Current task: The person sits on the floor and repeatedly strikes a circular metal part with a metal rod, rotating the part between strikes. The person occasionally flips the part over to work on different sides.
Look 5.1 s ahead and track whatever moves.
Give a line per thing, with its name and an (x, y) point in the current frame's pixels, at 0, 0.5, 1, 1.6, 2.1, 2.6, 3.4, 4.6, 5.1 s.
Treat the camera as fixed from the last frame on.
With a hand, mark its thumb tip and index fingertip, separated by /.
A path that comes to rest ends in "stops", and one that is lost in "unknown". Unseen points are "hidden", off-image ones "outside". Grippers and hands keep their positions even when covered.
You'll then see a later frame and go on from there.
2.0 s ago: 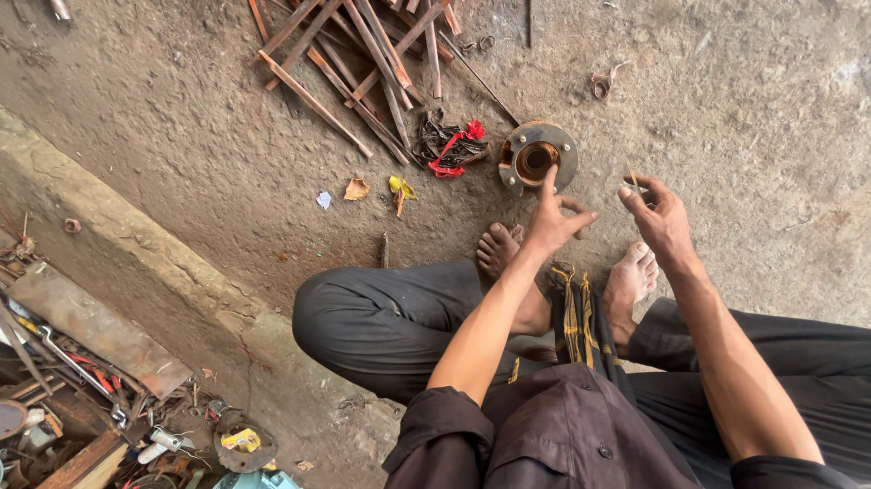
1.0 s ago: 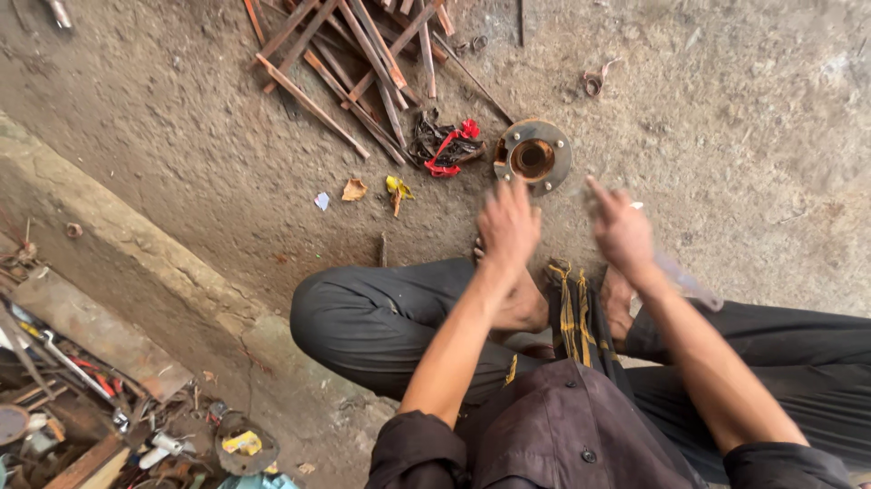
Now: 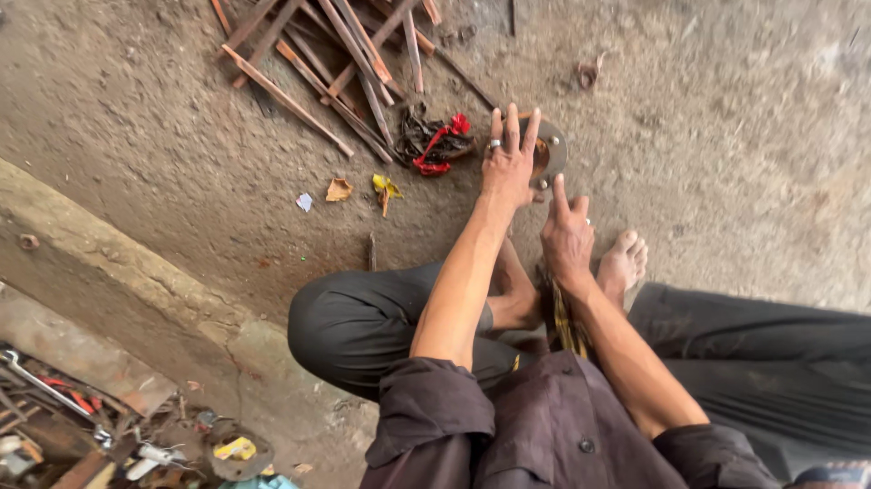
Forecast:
right hand: (553, 210)/(559, 180) (555, 206)/(560, 177) (553, 201)/(563, 172) (551, 200)/(563, 171) (555, 198)/(566, 169) (564, 210)/(565, 183) (566, 199)/(561, 169) (562, 191)/(559, 163) (565, 191)/(561, 160)

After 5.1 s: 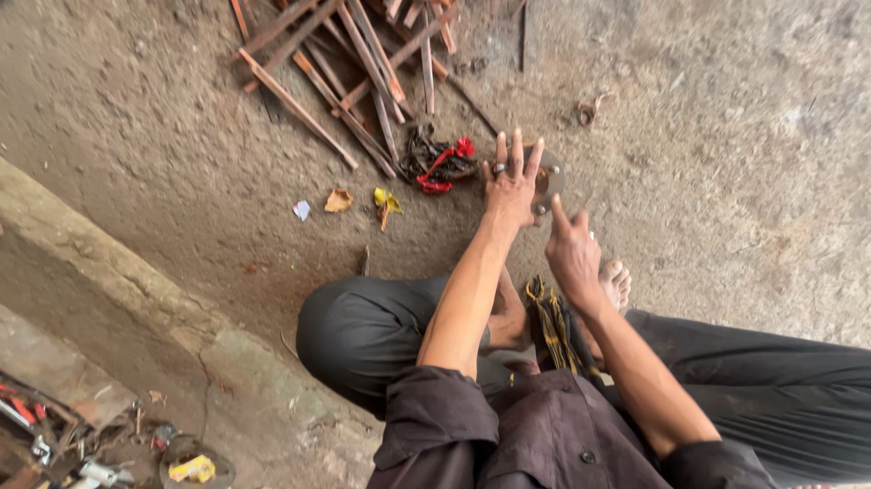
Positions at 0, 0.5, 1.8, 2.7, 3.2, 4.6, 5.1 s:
round metal flange with bolts: (529, 178) (528, 177) (526, 179) (525, 178) (524, 179) (526, 171) (539, 159)
left hand: (536, 229)/(539, 138) (534, 218)/(542, 132) (539, 225)/(538, 133) (537, 221)/(539, 131) (530, 225)/(541, 133) (525, 165)/(508, 156) (537, 203)/(522, 182)
right hand: (556, 220)/(554, 190) (558, 215)/(557, 184) (553, 214)/(553, 186) (560, 208)/(562, 181) (555, 207)/(556, 179) (632, 204)/(640, 186) (624, 205)/(633, 186)

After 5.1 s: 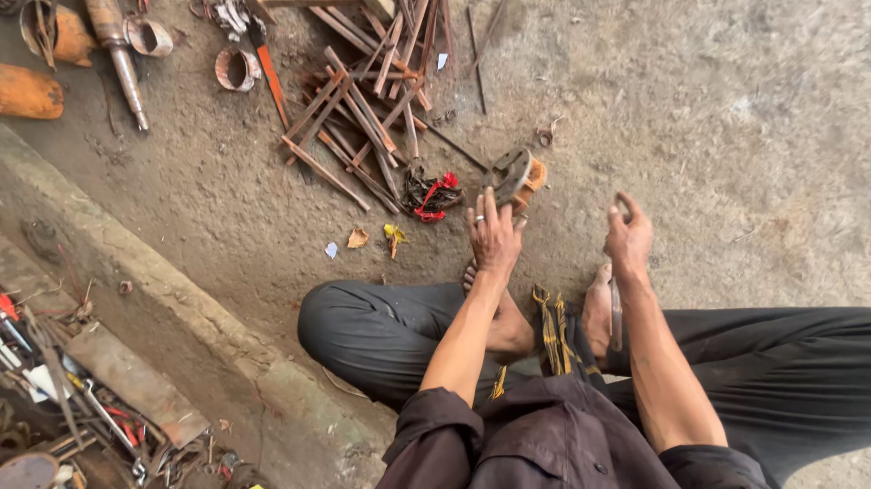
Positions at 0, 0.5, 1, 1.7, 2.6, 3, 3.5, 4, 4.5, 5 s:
round metal flange with bolts: (519, 181) (519, 187) (523, 186) (523, 188) (531, 202) (532, 206) (531, 207) (530, 211) stops
flat metal hacksaw blade: (616, 289) (617, 289) (619, 296) (592, 236) (581, 242) (574, 247) (575, 254) (594, 233) (586, 241) (585, 242)
left hand: (526, 220)/(509, 203) (528, 220)/(521, 203) (534, 220)/(526, 202) (481, 204)/(499, 228) (527, 201)/(510, 197) (525, 207)/(511, 209) (525, 209)/(512, 212) (523, 211)/(512, 215) stops
right hand: (611, 211)/(620, 194) (611, 210)/(619, 194) (609, 217)/(619, 202) (560, 159)/(561, 171) (567, 216)/(557, 206) (562, 214)/(547, 205) (565, 221)/(549, 208) (553, 205)/(558, 203) (548, 214)/(558, 209) (548, 216)/(559, 211)

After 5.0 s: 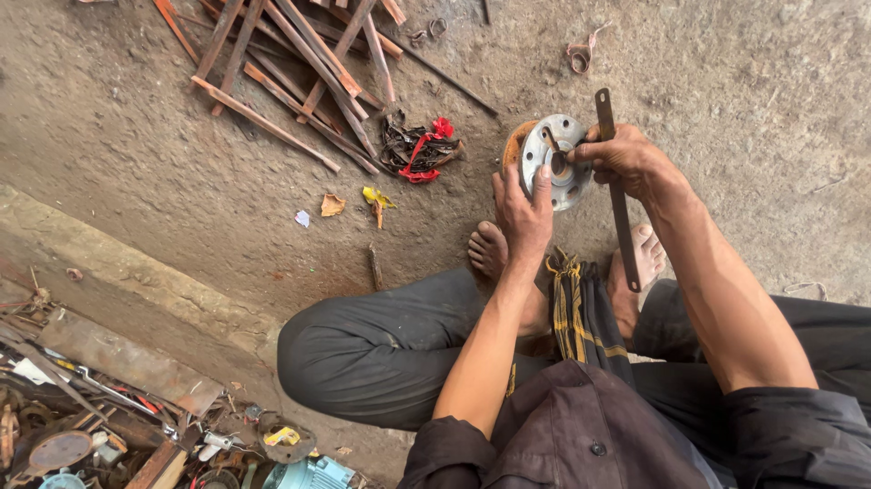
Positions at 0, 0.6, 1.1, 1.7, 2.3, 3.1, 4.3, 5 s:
round metal flange with bolts: (551, 162) (553, 160) (551, 156) (549, 147) (557, 132) (544, 132) (532, 128) (533, 124)
flat metal hacksaw blade: (618, 190) (617, 189) (608, 190) (631, 182) (757, 91) (756, 120) (803, 28) outside
left hand: (544, 170)/(529, 169) (548, 166)/(527, 160) (543, 164)/(524, 158) (543, 146)/(511, 129) (567, 128)/(497, 79) (541, 126)/(497, 95) (531, 113)/(476, 96) (528, 113)/(479, 98)
right hand: (572, 155)/(587, 149) (574, 151)/(587, 144) (567, 157)/(584, 130) (623, 99)/(623, 119) (712, 13)/outside (710, 39)/(697, 18) outside outside

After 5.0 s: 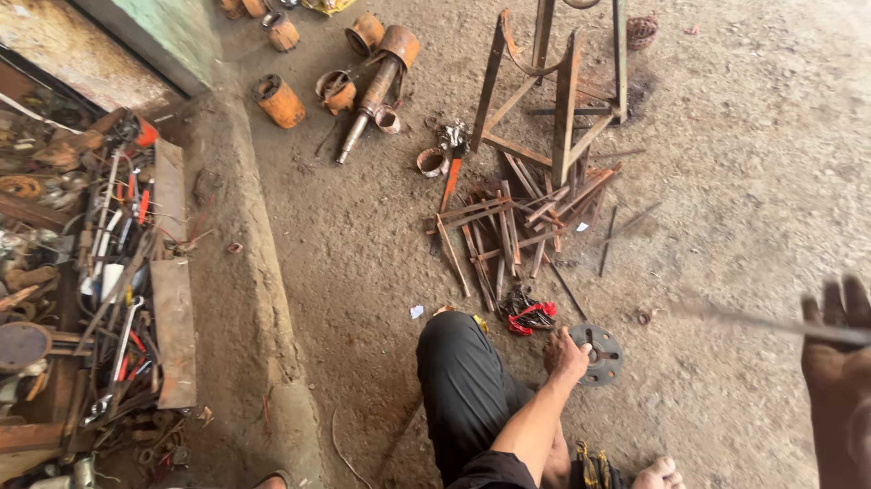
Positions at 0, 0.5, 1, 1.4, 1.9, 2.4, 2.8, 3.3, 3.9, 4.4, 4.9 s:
round metal flange with bolts: (592, 353) (593, 355) (589, 360) (588, 363) (591, 359) (589, 356) (593, 354) (623, 345) (594, 357) stops
flat metal hacksaw blade: (783, 325) (778, 322) (787, 349) (784, 354) (644, 358) (674, 357) (689, 358) (718, 398) (705, 354) (710, 406) (715, 456)
left hand: (593, 343)/(563, 320) (597, 345)/(566, 316) (591, 345)/(562, 317) (588, 354)/(562, 329) (579, 339)/(552, 350) (583, 335)/(574, 353) (587, 334)/(579, 352) (631, 368)/(615, 330) (612, 359)/(588, 332) (577, 367)/(560, 347) (579, 367)/(560, 350)
right hand: outside outside outside/(856, 294) (868, 329)/(830, 299) (620, 299)/(602, 310) (617, 304)/(616, 312) (620, 321)/(617, 322) (671, 336)/(677, 338) (769, 280)/(721, 276) (654, 333)/(653, 340) (634, 371)/(641, 361)

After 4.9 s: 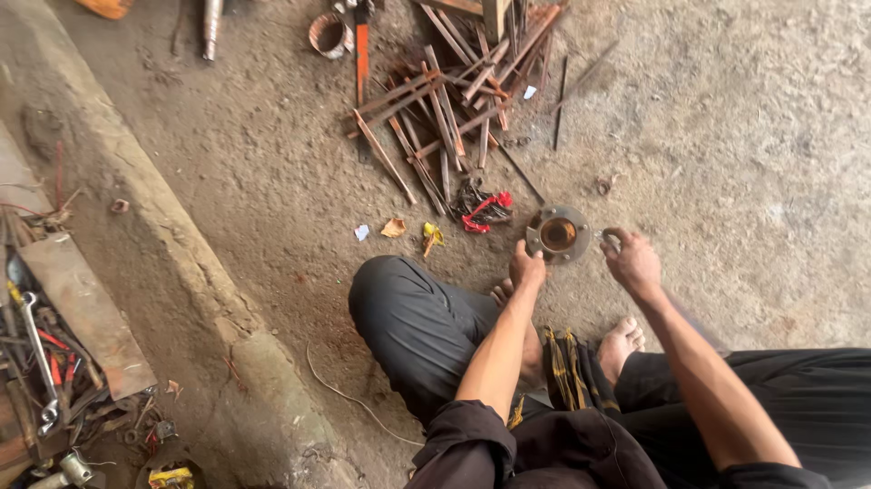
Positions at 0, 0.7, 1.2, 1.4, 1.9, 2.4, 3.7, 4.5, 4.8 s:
left hand: (543, 244)/(523, 231) (543, 249)/(524, 236) (543, 243)/(527, 230) (544, 243)/(529, 230) (544, 244)/(528, 231) (544, 245)/(528, 231) (542, 243)/(531, 229) (572, 264)/(535, 217) (572, 261)/(537, 214)
right hand: (597, 238)/(603, 227) (583, 263)/(586, 247) (581, 258)/(583, 239) (581, 259)/(582, 241) (582, 262)/(583, 244) (580, 258)/(582, 238) (579, 247)/(579, 227) (582, 265)/(586, 245) (581, 263)/(584, 242)

